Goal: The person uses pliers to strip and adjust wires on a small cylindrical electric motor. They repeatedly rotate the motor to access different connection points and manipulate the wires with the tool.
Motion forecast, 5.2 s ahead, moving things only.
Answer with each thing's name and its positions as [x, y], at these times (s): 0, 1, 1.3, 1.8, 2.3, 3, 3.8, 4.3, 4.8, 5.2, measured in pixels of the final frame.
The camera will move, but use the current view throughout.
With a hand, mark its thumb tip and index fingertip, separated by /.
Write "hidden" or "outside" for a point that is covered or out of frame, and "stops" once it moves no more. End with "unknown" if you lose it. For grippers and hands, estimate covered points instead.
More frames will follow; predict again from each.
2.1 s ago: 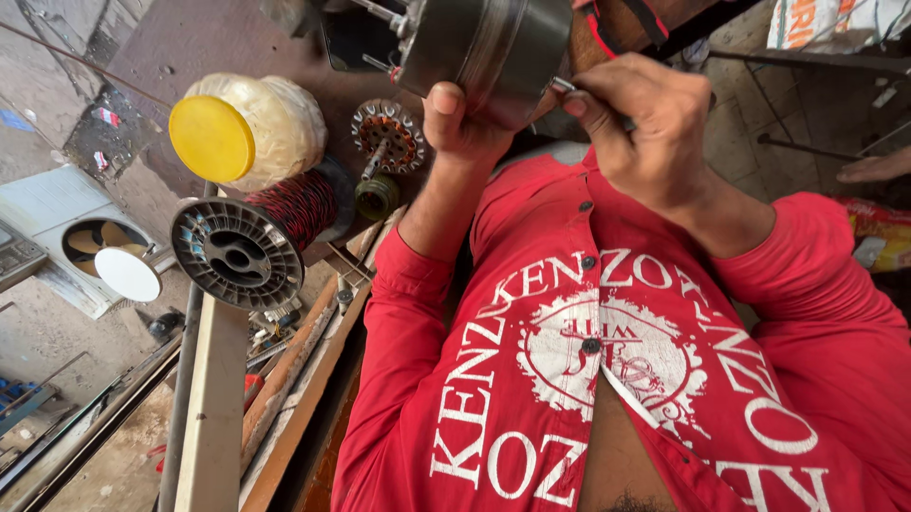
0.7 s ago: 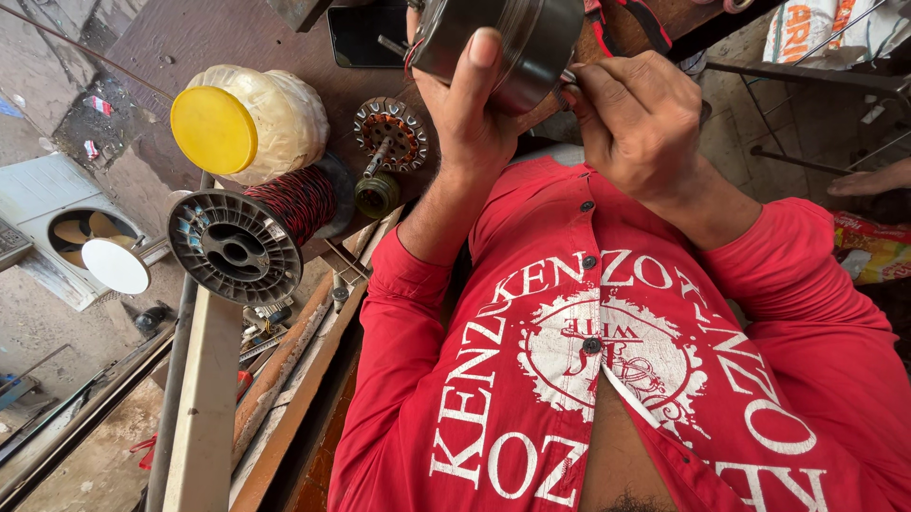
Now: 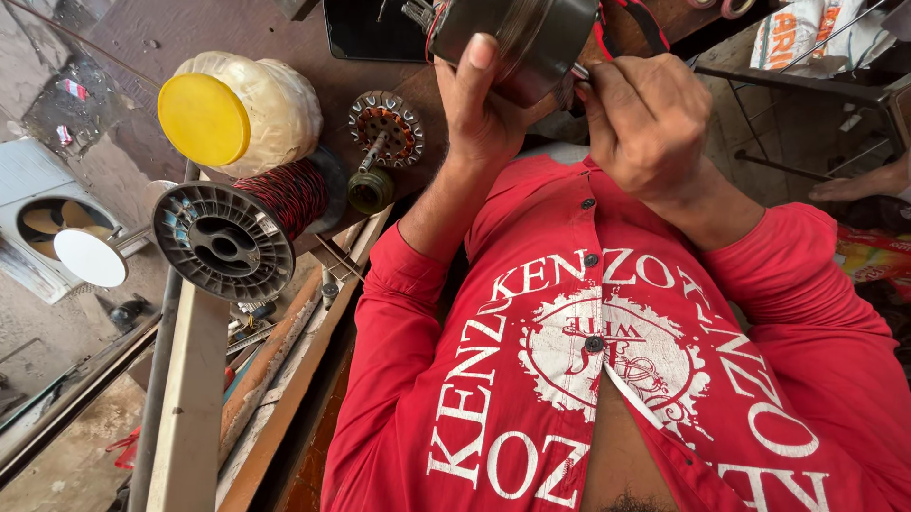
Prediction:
dark cylindrical electric motor with wires: [515, 38] [515, 38] [507, 41] [488, 68] [492, 99] [485, 74] [495, 35] [508, 44] [514, 64] [509, 108]
red and black pliers: [615, 14] [615, 14] [615, 14] outside [586, 112] outside [595, 4] [595, 4] [595, 4] outside
left hand: [482, 51]/[501, 7] [478, 50]/[496, 10] [466, 51]/[480, 11] [430, 47]/[493, 31] [465, 59]/[502, 51] [447, 45]/[486, 32] [430, 35]/[468, 8] [451, 50]/[470, 1] [478, 104]/[471, 0] [484, 123]/[502, 32]
right hand: [591, 82]/[597, 65] [582, 86]/[592, 74] [594, 85]/[595, 61] [619, 46]/outside [601, 152]/[586, 114] [595, 39]/outside [554, 67]/[564, 66] [557, 79]/[539, 91] [572, 104]/[566, 71] [620, 46]/outside

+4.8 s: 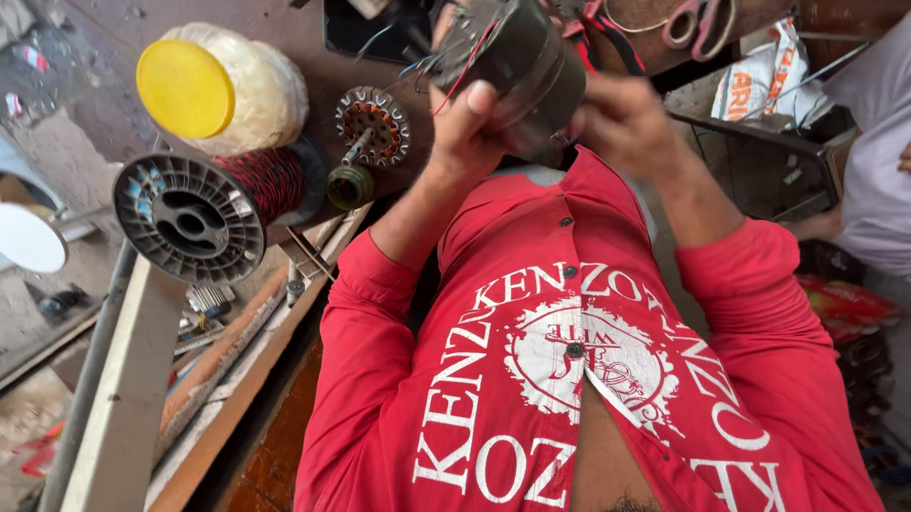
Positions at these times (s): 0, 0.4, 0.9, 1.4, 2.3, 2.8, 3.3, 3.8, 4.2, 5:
dark cylindrical electric motor with wires: [515, 74] [507, 116] [501, 118] [498, 108] [496, 33] [505, 49] [524, 58] [513, 44] [492, 49] [488, 134]
red and black pliers: [594, 26] [599, 31] [590, 107] [712, 102] [590, 15] stops
left hand: [481, 105]/[481, 8] [483, 126]/[506, 43] [483, 132]/[510, 50] [484, 133]/[492, 51] [420, 38]/outside [452, 62]/outside [518, 99]/outside [525, 50]/[456, 4] [544, 73]/outside [469, 127]/[497, 82]
right hand: [564, 121]/[561, 89] [608, 77]/[626, 17] [627, 138]/[634, 70] [660, 128]/[670, 78] [534, 90]/[559, 61] [548, 102]/[537, 115] [568, 123]/[551, 111] [550, 102]/[550, 95] [525, 115]/[519, 83] outside

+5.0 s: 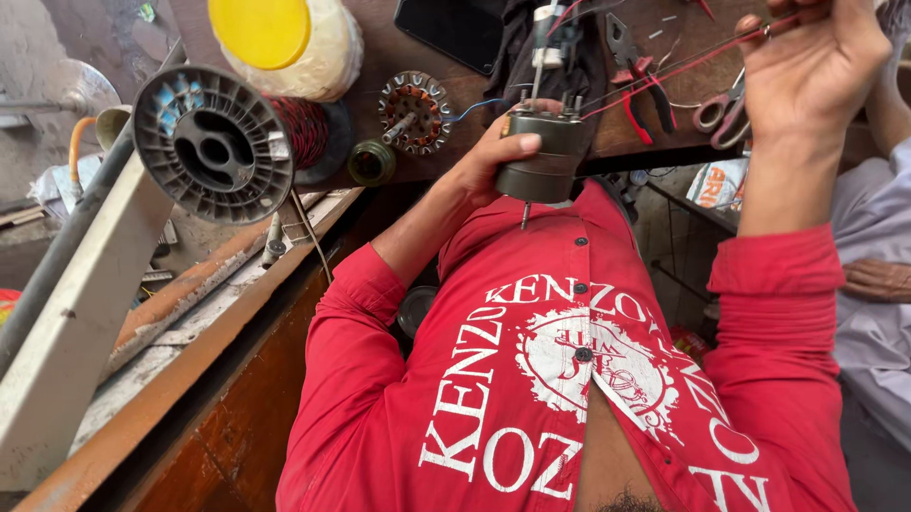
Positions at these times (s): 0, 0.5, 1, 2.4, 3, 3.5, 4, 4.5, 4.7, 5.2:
dark cylindrical electric motor with wires: [541, 154] [547, 161] [530, 148] [551, 90] [546, 77] [571, 38] [577, 62] [590, 90] [587, 65] [587, 89]
red and black pliers: [636, 77] [636, 77] [636, 77] [707, 129] [648, 80] [651, 89] stops
left hand: [532, 142]/[558, 111] [557, 150]/[566, 122] [506, 129]/[558, 105] [589, 134]/[536, 48] [542, 75]/[515, 34] [550, 60]/outside [586, 83]/outside [594, 120]/[590, 46] [577, 81]/[550, 28] [588, 98]/[588, 61]

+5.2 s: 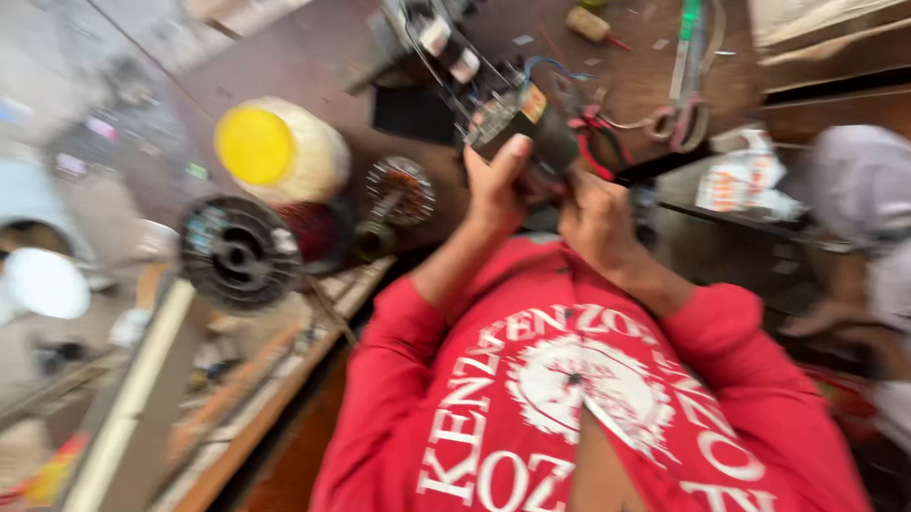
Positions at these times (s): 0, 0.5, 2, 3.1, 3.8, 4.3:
dark cylindrical electric motor with wires: [524, 135] [515, 148] [491, 193] [520, 189] [516, 193] [510, 190]
red and black pliers: [591, 125] [584, 122] [742, 84] [595, 198] [569, 204] [563, 209]
left hand: [522, 142]/[519, 112] [493, 143]/[528, 116] [450, 153]/[516, 163] [489, 152]/[531, 161] [492, 152]/[522, 169] [483, 149]/[516, 167]
right hand: [567, 187]/[556, 172] [568, 161]/[593, 96] [742, 137]/[756, 61] [626, 229]/[607, 178] [606, 235]/[594, 192] [604, 225]/[591, 202]

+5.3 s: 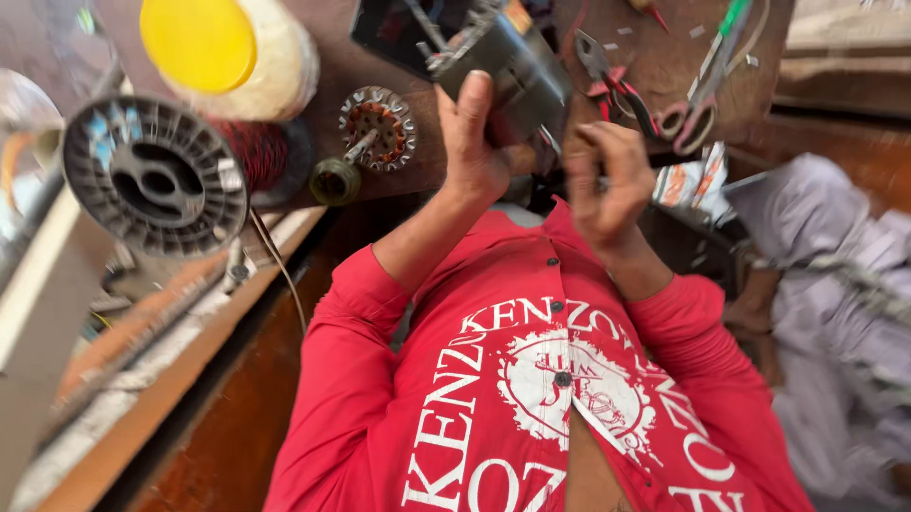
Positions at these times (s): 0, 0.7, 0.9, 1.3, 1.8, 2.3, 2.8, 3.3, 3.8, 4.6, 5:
dark cylindrical electric motor with wires: [507, 80] [535, 79] [542, 80] [561, 131] [543, 132] [524, 187] [496, 187] [505, 180] [502, 179] [488, 163] [499, 171]
red and black pliers: [609, 82] [609, 82] [609, 82] [609, 82] [609, 82] [604, 88] [670, 117] [578, 214] [569, 208] [594, 210] [571, 199]
left hand: [475, 83]/[478, 45] [498, 98]/[501, 26] [538, 112]/[496, 31] [533, 190]/[570, 43] [495, 134]/[555, 69] [472, 151]/[569, 150] [440, 150]/[533, 148] [473, 144]/[535, 144] [468, 137]/[528, 144] [439, 109]/[527, 143] [464, 119]/[526, 134]
right hand: [573, 151]/[590, 125] [578, 133]/[561, 156] [571, 138]/[565, 151] [584, 193]/[580, 210] [582, 202]/[576, 210] [607, 135]/[631, 74] [664, 180]/[652, 150] [611, 272]/[607, 218] [600, 252]/[592, 203] [599, 245]/[594, 214] [590, 233]/[583, 181]

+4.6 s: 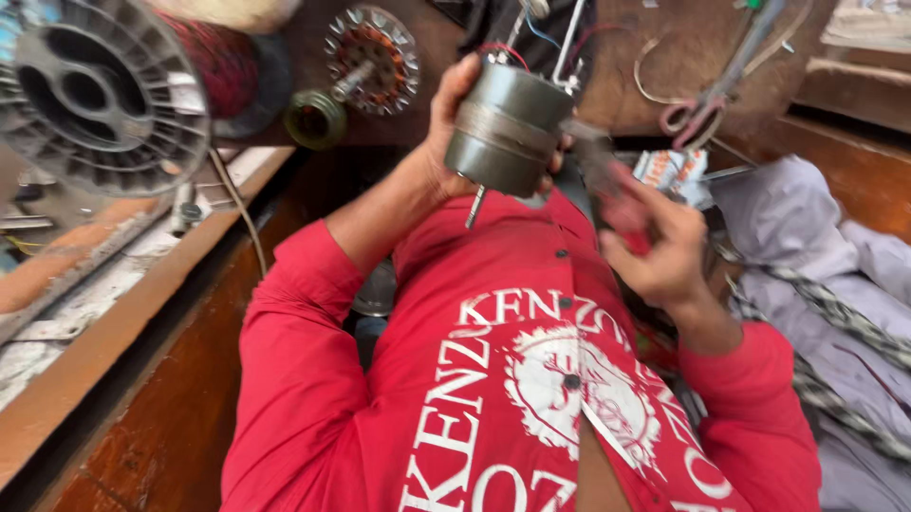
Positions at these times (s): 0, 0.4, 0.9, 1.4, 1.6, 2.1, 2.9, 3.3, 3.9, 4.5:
dark cylindrical electric motor with wires: [510, 128] [519, 138] [535, 93] [593, 43] [595, 47] [629, 57] [579, 72] [564, 109] [563, 103] [543, 105]
red and black pliers: [618, 199] [599, 185] [632, 46] [643, 42] [643, 42] [643, 42] [643, 42] [636, 39] [675, 202] [641, 191]
left hand: [462, 52]/[559, 110] [490, 69]/[554, 98] [495, 58]/[556, 50] [553, 51]/outside [568, 58]/outside [620, 131]/outside [554, 39]/[582, 30] [517, 63]/[611, 68] [571, 53]/[595, 61] [554, 52]/[582, 72]
right hand: [611, 235]/[611, 201] [608, 224]/[612, 164] [603, 67]/[665, 39] [610, 111]/[646, 95] [615, 113]/[623, 100] [623, 134]/[611, 154] [625, 105]/[623, 84] [617, 84]/[658, 24] [663, 215]/[687, 143] [634, 202]/[640, 154]

